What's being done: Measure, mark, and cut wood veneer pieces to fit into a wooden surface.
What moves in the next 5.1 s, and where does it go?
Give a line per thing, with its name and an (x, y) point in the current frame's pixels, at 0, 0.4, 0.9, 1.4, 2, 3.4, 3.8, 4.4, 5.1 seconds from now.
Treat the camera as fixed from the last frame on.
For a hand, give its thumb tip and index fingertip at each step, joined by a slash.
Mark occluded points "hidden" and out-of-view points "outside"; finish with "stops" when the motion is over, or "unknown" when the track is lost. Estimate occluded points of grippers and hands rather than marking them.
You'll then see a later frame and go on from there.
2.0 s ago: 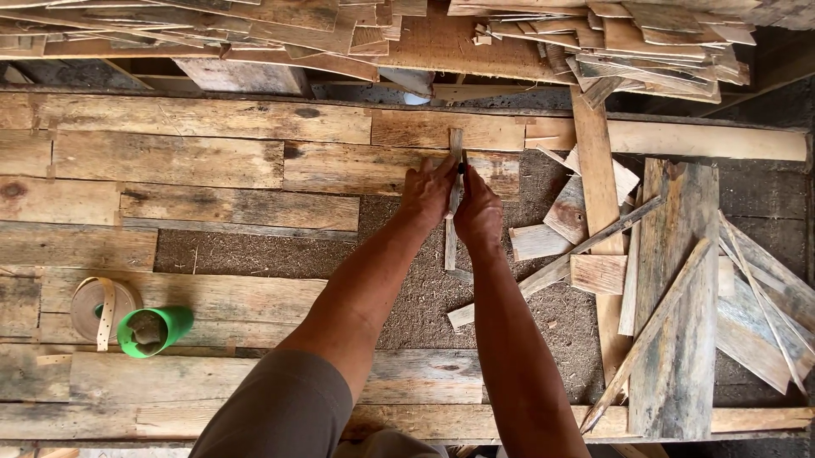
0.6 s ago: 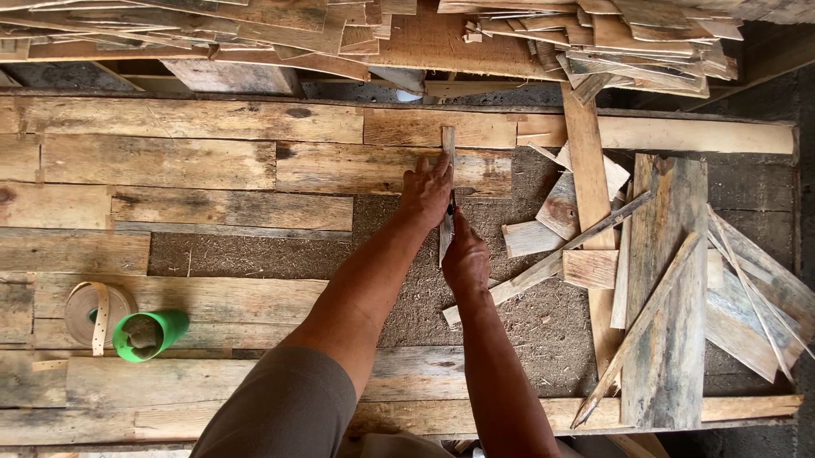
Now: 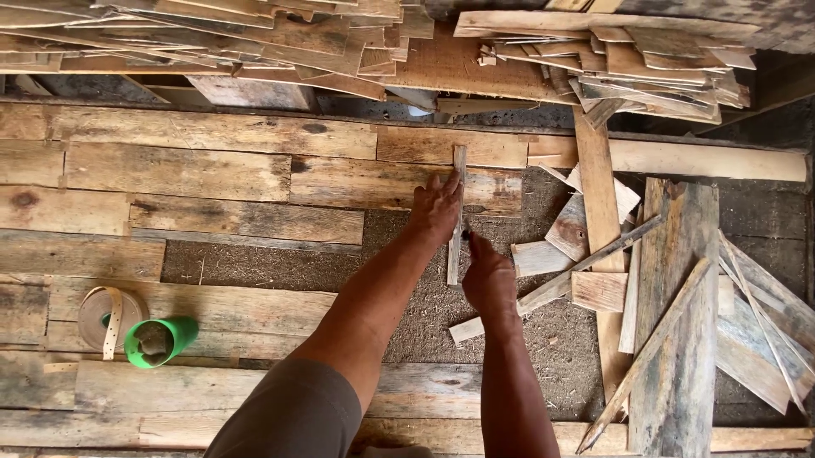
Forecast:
red utility knife: (467, 238) (474, 185) (471, 179) (468, 204) (466, 227) (469, 203) (463, 186) (464, 227) (469, 240)
left hand: (443, 213)/(457, 182) (444, 223)/(462, 176) (450, 222)/(460, 173) (443, 224)/(458, 183) (445, 212)/(462, 177) (441, 226)/(457, 181) (435, 221)/(458, 177) (433, 217)/(456, 184) (432, 230)/(462, 208)
right hand: (487, 258)/(473, 234) (486, 208)/(480, 179) (482, 196)/(475, 176) (480, 224)/(467, 201) (475, 250)/(474, 227) (481, 221)/(472, 190) (477, 209)/(469, 181) (480, 247)/(472, 225) (479, 269)/(478, 236)

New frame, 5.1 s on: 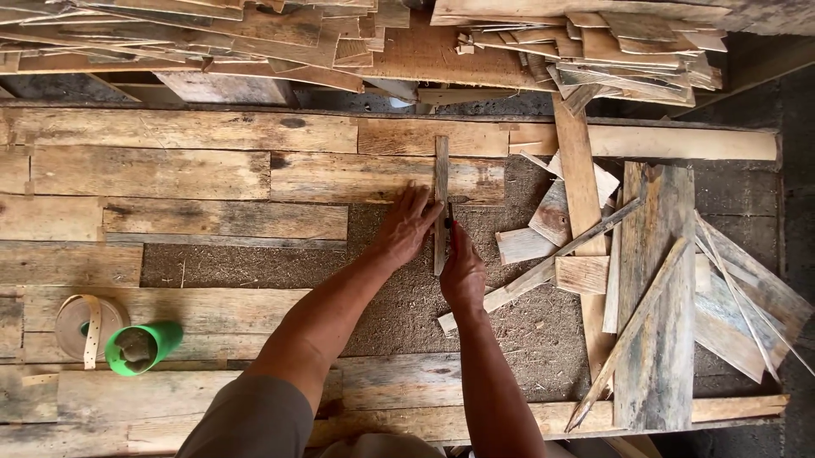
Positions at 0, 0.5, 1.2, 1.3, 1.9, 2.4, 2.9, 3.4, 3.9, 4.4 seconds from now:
red utility knife: (451, 229) (449, 226) (448, 229) (450, 241) (504, 278) (531, 302) (560, 327) stops
thin gray straightedge strip: (441, 205) (443, 203) (441, 201) (439, 204) (514, 227) (563, 275) (554, 294) stops
small square veneer offcut: hidden hidden hidden hidden hidden hidden (471, 178) (472, 177) (463, 167) (524, 208)
left hand: (414, 221)/(443, 198) (407, 218)/(444, 198) (410, 217)/(442, 196) (409, 220)/(440, 197) (405, 208)/(430, 185) (406, 209)/(441, 189) stops
right hand: (462, 257)/(460, 225) (458, 260)/(456, 222) (457, 259)/(457, 226) (444, 251)/(453, 232) (493, 273)/(510, 271) (533, 311)/(578, 310) (483, 207)/(508, 172) (502, 181)/(505, 170) (483, 159)/(477, 174) (555, 216)/(559, 208)

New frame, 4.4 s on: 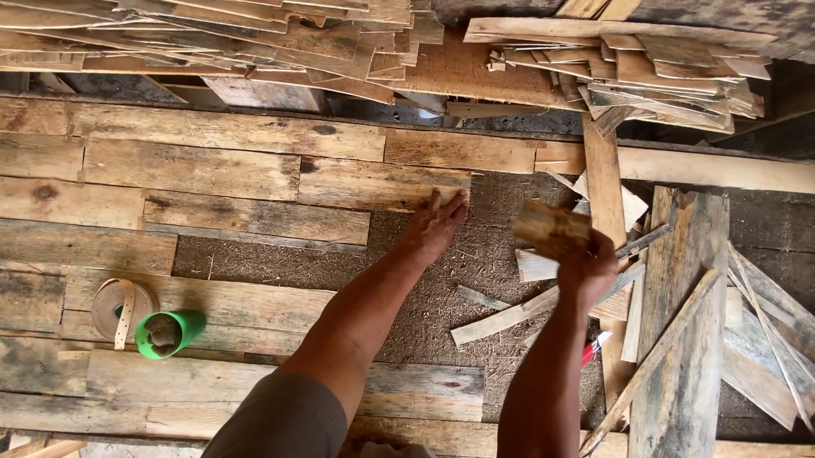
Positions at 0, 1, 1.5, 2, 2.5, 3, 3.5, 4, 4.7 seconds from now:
red utility knife: (591, 351) (578, 374) (490, 231) (477, 202) (478, 201) (476, 203) (473, 232) (486, 217) (489, 205)
small square veneer offcut: (553, 230) (619, 301) stops
left hand: (439, 226)/(467, 204) (453, 221)/(464, 203) (443, 220)/(464, 197) (441, 222)/(470, 196) (440, 224)/(465, 200) (460, 204)/(460, 180) (443, 215)/(462, 188) (446, 210)/(462, 175) (449, 214)/(464, 183)
right hand: (585, 240)/(590, 232) (569, 365)/(586, 366) (499, 242)/(492, 212) (479, 227)/(490, 194) (480, 226)/(487, 193) (487, 225)/(481, 196) (484, 261)/(480, 229) (495, 236)/(493, 209) (481, 232)/(495, 203)

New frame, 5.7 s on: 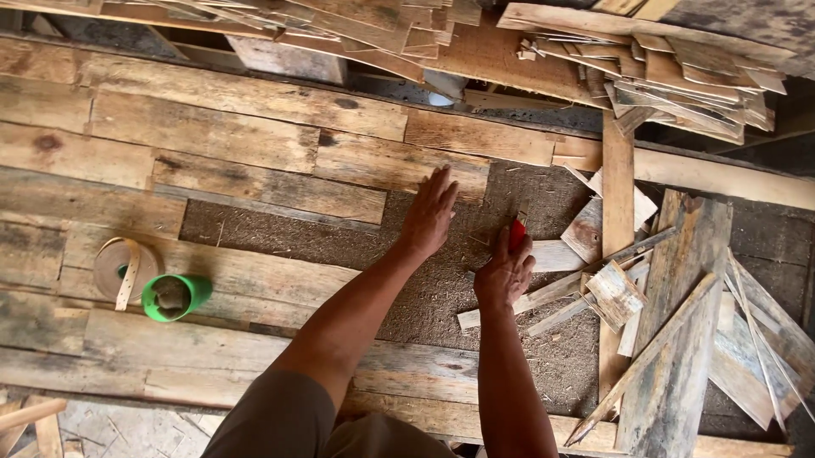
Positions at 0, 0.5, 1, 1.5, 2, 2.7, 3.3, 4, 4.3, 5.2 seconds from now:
red utility knife: (516, 238) (485, 247) stops
left hand: (445, 207)/(457, 175) (356, 236)/(332, 206) (360, 219)/(334, 185) (359, 213)/(336, 184) (339, 215)/(312, 187) (326, 225)/(297, 200) (330, 225)/(296, 199) (333, 224)/(296, 197) (332, 225)/(296, 198) (269, 224)/(235, 214)
right hand: (497, 274)/(506, 229) (441, 251)/(433, 214) (423, 231)/(432, 194) (422, 231)/(431, 194) (418, 233)/(418, 197) (389, 238)/(378, 208) (380, 237)/(379, 203) (361, 261)/(375, 227) (361, 261)/(374, 226) (437, 256)/(433, 253)

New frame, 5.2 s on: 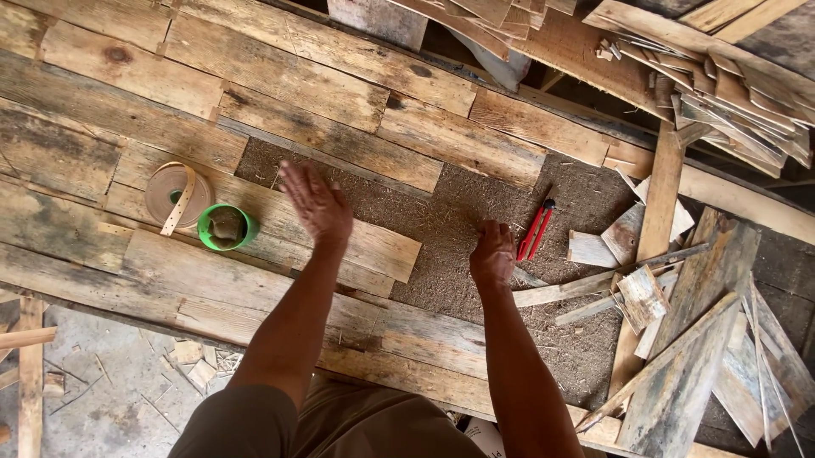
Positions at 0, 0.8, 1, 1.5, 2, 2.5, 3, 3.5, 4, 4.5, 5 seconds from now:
small square veneer offcut: (642, 296) (642, 296) (642, 296) (642, 296) (632, 295) (597, 323) (533, 391) (485, 445) hidden hidden hidden
long narrow wood strip: (661, 361) (661, 361) (661, 361) (661, 361) (661, 361) (661, 361) (661, 361) (661, 361) (661, 361) (655, 375) (726, 367)
left hand: (331, 175)/(300, 160) (422, 272)/(410, 238) (426, 332)/(419, 293) (417, 387)/(414, 345) (418, 391)/(416, 349) (421, 390)/(417, 349) (422, 396)/(423, 357) (395, 426)/(402, 389) (360, 446)/(363, 409) (383, 445)/(381, 414) (410, 437)/(406, 406)
right hand: (486, 235)/(481, 232) (520, 358)/(513, 356) (551, 353)/(552, 348) (617, 338)/(674, 331) (621, 325)/(676, 297) (580, 345)/(593, 340) (514, 425)/(529, 390) outside/(489, 451) outside (579, 422)/(611, 432) (671, 423)/(678, 422)

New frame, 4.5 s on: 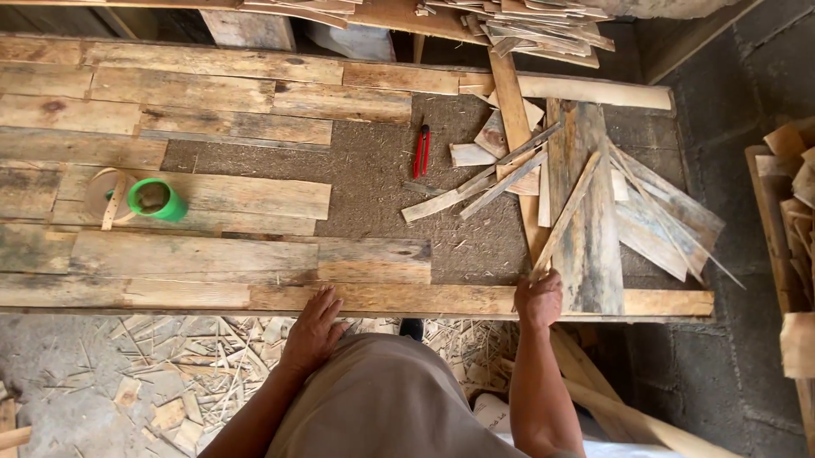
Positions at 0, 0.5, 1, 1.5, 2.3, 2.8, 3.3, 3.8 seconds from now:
long narrow wood strip: (567, 214) (614, 187) (633, 209) (633, 209) hidden hidden hidden hidden
wide gray-stained veneer board: (585, 207) (585, 207) (570, 207) (634, 163) (620, 210) stops
pale rectangular veneer piece: (546, 167) (546, 167) (546, 167) (546, 167) (549, 178) (555, 179) (573, 208) (474, 209)
left hand: (346, 324)/(339, 299) (374, 321)/(363, 295) (387, 312)/(377, 286) (388, 310)/(376, 281) (392, 306)/(380, 279) (392, 303)/(379, 279) (406, 273)/(395, 257) (397, 211)/(395, 191)
right hand: (524, 276)/(551, 271) (601, 253)/(605, 248) (538, 251)/(578, 223) (648, 226)/(654, 209) (577, 227)/(583, 220) (561, 213)/(562, 219) (520, 221)/(519, 222) (401, 225)/(398, 221)

